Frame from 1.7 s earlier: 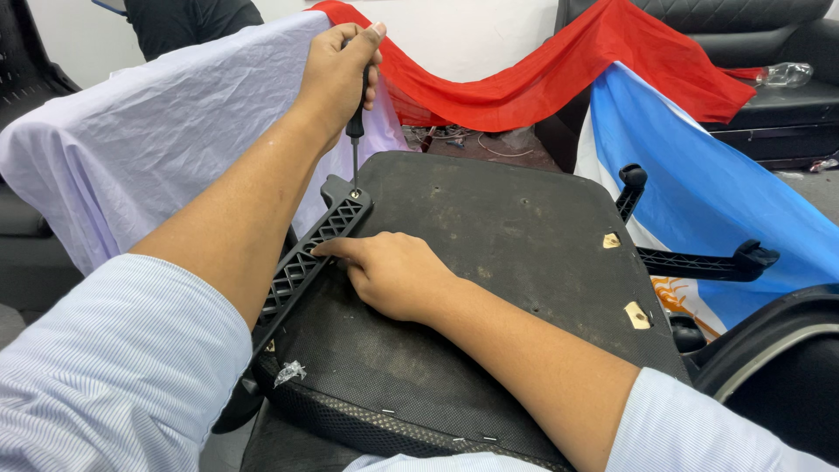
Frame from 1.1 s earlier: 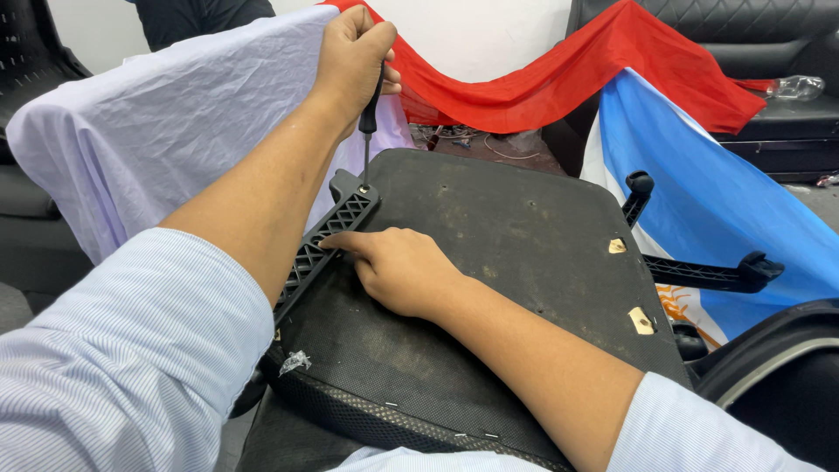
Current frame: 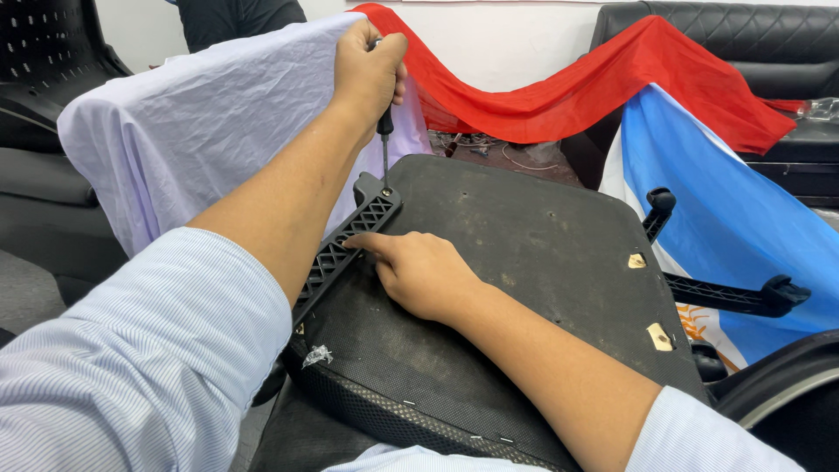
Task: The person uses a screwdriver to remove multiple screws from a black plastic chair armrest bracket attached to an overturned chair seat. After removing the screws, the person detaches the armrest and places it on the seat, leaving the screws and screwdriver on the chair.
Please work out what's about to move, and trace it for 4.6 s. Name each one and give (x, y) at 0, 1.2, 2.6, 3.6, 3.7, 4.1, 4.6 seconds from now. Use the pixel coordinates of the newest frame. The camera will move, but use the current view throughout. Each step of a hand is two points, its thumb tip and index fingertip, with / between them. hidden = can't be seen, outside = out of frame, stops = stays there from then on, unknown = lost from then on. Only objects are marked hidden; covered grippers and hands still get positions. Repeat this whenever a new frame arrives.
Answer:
black-handled screwdriver: (384, 115) (389, 116) (393, 116) (400, 115) stops
left hand: (402, 38)/(389, 51) (396, 29)/(405, 63) (424, 13)/(400, 55) (416, 23)/(425, 63) (415, 27)/(419, 60) (422, 34)/(410, 57) (418, 26)/(419, 67)

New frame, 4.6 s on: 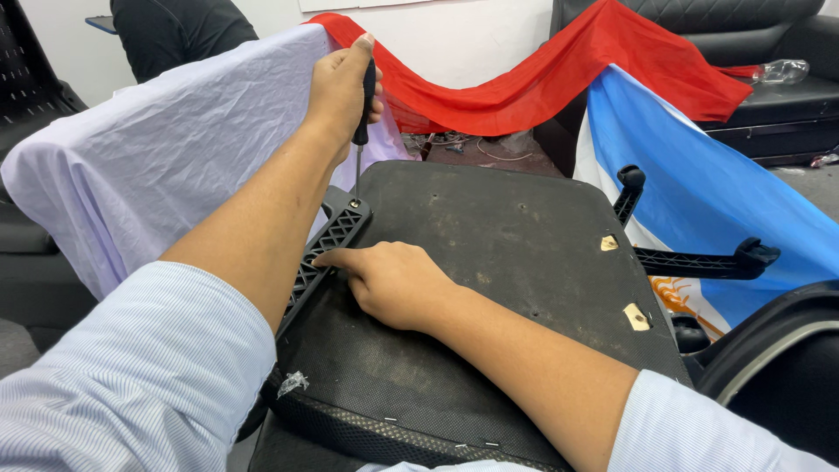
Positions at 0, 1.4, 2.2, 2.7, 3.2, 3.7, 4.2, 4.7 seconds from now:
left hand: (364, 34)/(372, 75) (382, 61)/(361, 75) (390, 56)/(370, 84) (380, 47)/(369, 80) (381, 45)/(371, 78) (377, 48)/(367, 81) (399, 61)/(390, 83) (375, 49)/(377, 73)

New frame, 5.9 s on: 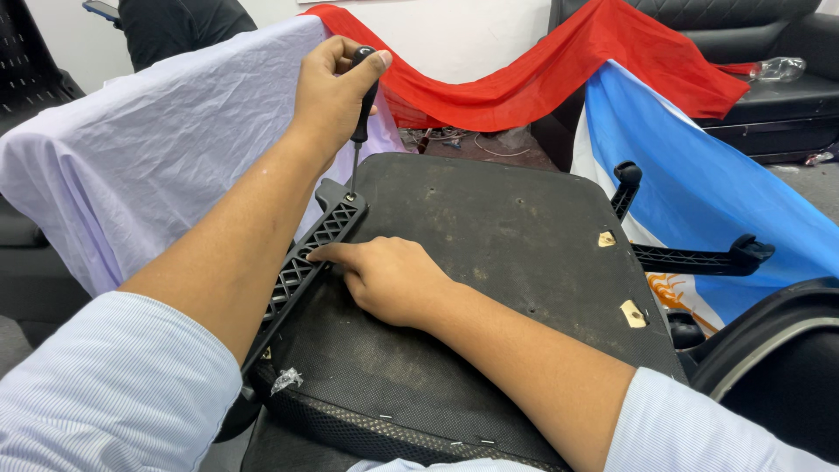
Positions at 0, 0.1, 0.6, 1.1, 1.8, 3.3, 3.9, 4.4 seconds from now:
black-handled screwdriver: (361, 125) (359, 125) (357, 124) (352, 124) (325, 165) (325, 193) (338, 198) (394, 148)
left hand: (384, 54)/(370, 69) (389, 58)/(359, 67) (367, 45)/(380, 58) (385, 57)/(352, 65) (263, 105)/(266, 152) (242, 156)/(286, 183) (262, 146)/(307, 176) (326, 175)/(322, 189)
right hand: (346, 272)/(312, 257) (346, 272)/(313, 258) (345, 273)/(312, 258) (348, 272)/(312, 257) (347, 273)/(312, 259) (397, 202)/(386, 192) (382, 214)/(392, 209) (412, 198)/(420, 204)

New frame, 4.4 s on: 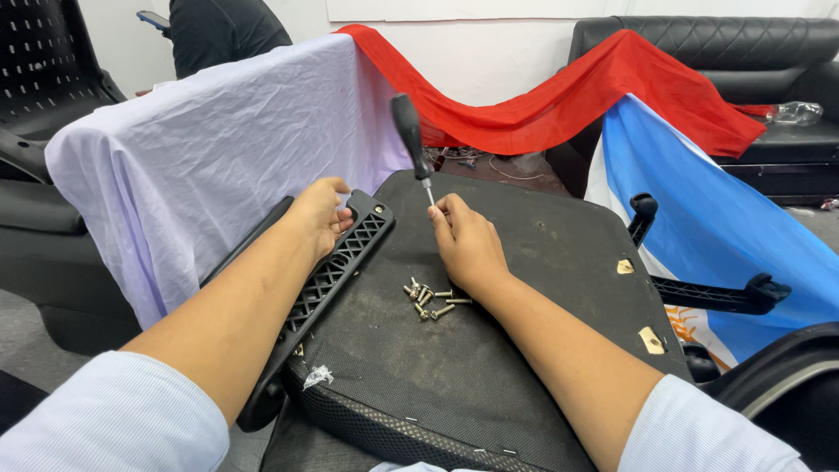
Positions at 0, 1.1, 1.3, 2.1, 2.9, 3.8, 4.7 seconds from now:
black-handled screwdriver: (418, 163) (463, 162) (440, 153) (418, 154) (429, 158) (440, 165) (443, 167)
black plastic chair armrest: (319, 285) (308, 290) (312, 295) (316, 277) (327, 257) (319, 261) (316, 262)
left hand: (349, 184)/(344, 198) (373, 217)/(368, 231) (377, 219)/(367, 234) (377, 215)/(361, 233) (382, 157)/(390, 163) (380, 203)/(380, 198) (379, 205)/(378, 197)
right hand: (433, 212)/(440, 217) (420, 185)/(414, 190) (403, 180)/(396, 186) (391, 188)/(389, 190) (399, 187)/(395, 190) stops

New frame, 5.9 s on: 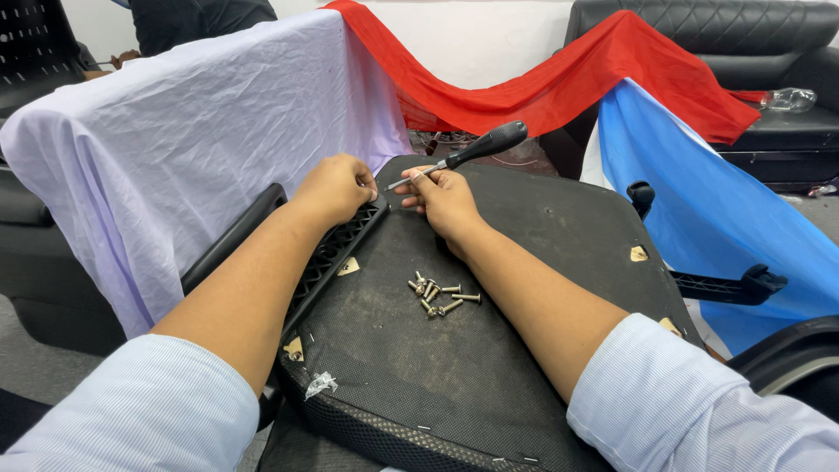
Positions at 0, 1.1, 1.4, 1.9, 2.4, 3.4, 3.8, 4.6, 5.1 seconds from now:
black-handled screwdriver: (459, 157) (464, 177) (465, 173) (456, 177) (454, 179) (450, 172) (456, 173) (463, 174) (452, 185)
left hand: (371, 195)/(370, 194) (372, 195)/(357, 192) (368, 193)/(369, 189) (376, 191)/(362, 192) (372, 190)/(373, 186) (371, 189)/(372, 184) (375, 186)/(368, 185) (381, 179)/(377, 192) (391, 181)/(390, 194)
right hand: (411, 172)/(401, 177) (422, 168)/(404, 174) (433, 166)/(408, 184) (421, 172)/(428, 174) (415, 176)/(423, 177) (417, 173)/(424, 178) (419, 173)/(426, 178) (427, 165)/(427, 171) (401, 188)/(423, 190)

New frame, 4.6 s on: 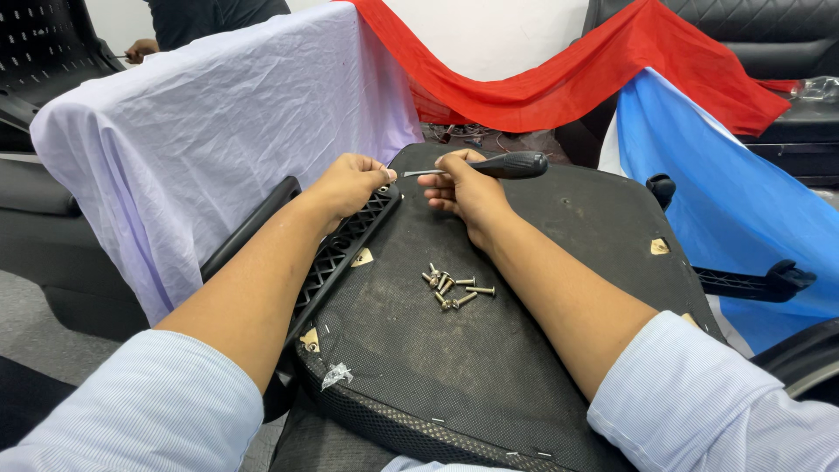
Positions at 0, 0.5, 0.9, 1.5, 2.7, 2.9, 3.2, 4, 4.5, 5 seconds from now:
black-handled screwdriver: (477, 168) (466, 178) (475, 177) (487, 203) (511, 197) (519, 191) (526, 192) (684, 183) (699, 124) (541, 197)
black plastic chair armrest: (324, 265) (326, 268) (328, 268) (333, 264) (304, 262) (298, 252) (332, 166) (427, 216) (452, 256) (448, 257)
silver screw: (388, 174) (407, 181) (415, 184) (437, 242) (524, 282) (524, 282) (524, 282) hidden hidden hidden
left hand: (394, 173)/(390, 186) (404, 175)/(403, 188) (410, 180)/(407, 189) (393, 192)/(360, 175) (368, 202)/(344, 193) (334, 209)/(311, 175) (344, 195)/(316, 120) (503, 298)/(557, 197) (538, 352)/(606, 263) (577, 377)/(600, 276)
right hand: (441, 158)/(441, 165) (414, 182)/(436, 183) (422, 184)/(447, 180) (447, 241)/(464, 219) (463, 203)/(479, 205) (469, 195)/(483, 198) (478, 191)/(489, 197) (635, 145)/(622, 155) (637, 117)/(661, 117) (510, 223)/(534, 218)

